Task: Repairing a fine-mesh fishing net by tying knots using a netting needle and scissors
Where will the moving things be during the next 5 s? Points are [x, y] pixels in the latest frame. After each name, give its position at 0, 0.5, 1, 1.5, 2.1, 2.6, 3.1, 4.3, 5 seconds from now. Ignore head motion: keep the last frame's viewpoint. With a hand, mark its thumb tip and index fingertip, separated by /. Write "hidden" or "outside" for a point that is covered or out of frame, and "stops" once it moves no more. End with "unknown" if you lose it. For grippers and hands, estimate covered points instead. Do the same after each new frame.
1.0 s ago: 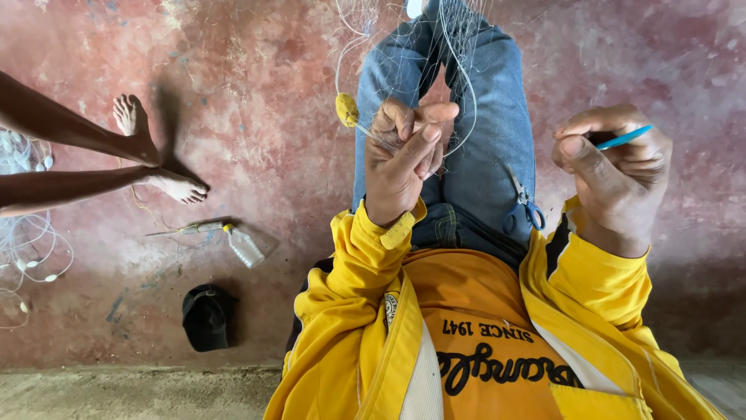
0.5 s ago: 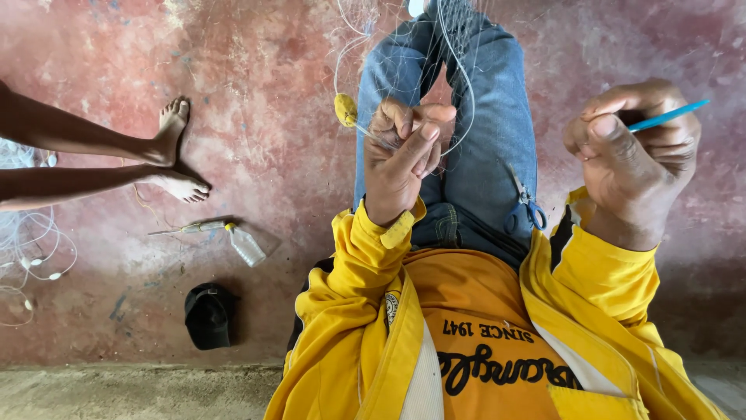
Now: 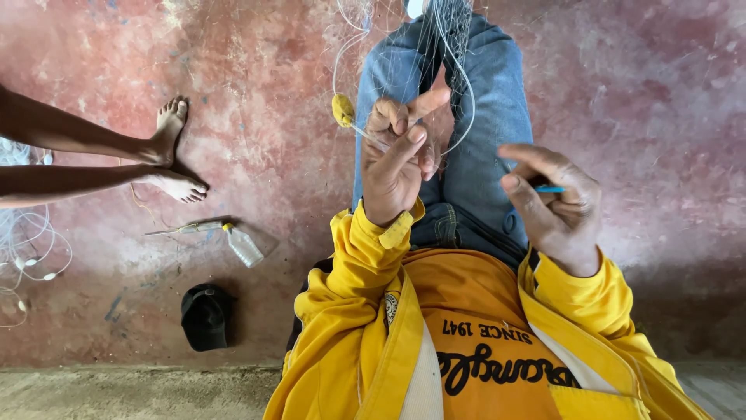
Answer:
blue netting needle: [545, 189] [514, 216] [507, 211] [506, 208] [504, 211] [516, 226] [523, 224] [513, 221] [516, 60]
fine-mesh fishing net with yellow float: [413, 72] [411, 76] [408, 77] [415, 76] [419, 75] [420, 65] [418, 65] [419, 58] [411, 56]
left hand: [419, 128]/[399, 134] [421, 138]/[397, 139] [419, 137]/[397, 138] [420, 137]/[400, 139] [417, 137]/[401, 136] [457, 117]/[411, 140] [468, 106]/[418, 141] [459, 125]/[413, 134] [425, 89]/[409, 131]
right hand: [508, 178]/[512, 151] [476, 194]/[466, 176] [473, 193]/[461, 176] [470, 194]/[461, 174] [468, 195]/[458, 176] [472, 211]/[459, 188] [472, 210]/[458, 190] [527, 227]/[484, 180] [510, 56]/[481, 52]

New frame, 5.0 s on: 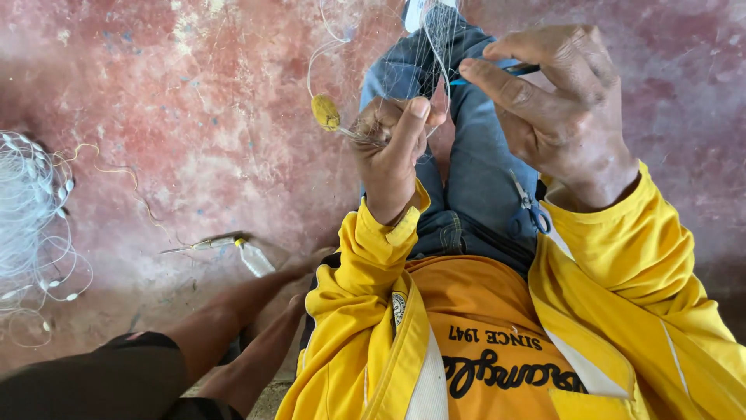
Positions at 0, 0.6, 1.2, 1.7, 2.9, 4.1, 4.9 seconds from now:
blue netting needle: [501, 73] [498, 74] [496, 78] [462, 102] [482, 84] [627, 56] [535, 117]
left hand: [418, 104]/[406, 144] [420, 108]/[404, 141] [424, 109]/[407, 142] [433, 111]/[415, 146] [434, 103]/[411, 145] [429, 99]/[408, 136] [421, 97]/[398, 124]
right hand: [495, 71]/[467, 69] [498, 68]/[466, 69] [496, 70]/[466, 74] [478, 119]/[470, 78] [500, 72]/[479, 83] [624, 72]/[616, 51] [496, 132]/[492, 127]

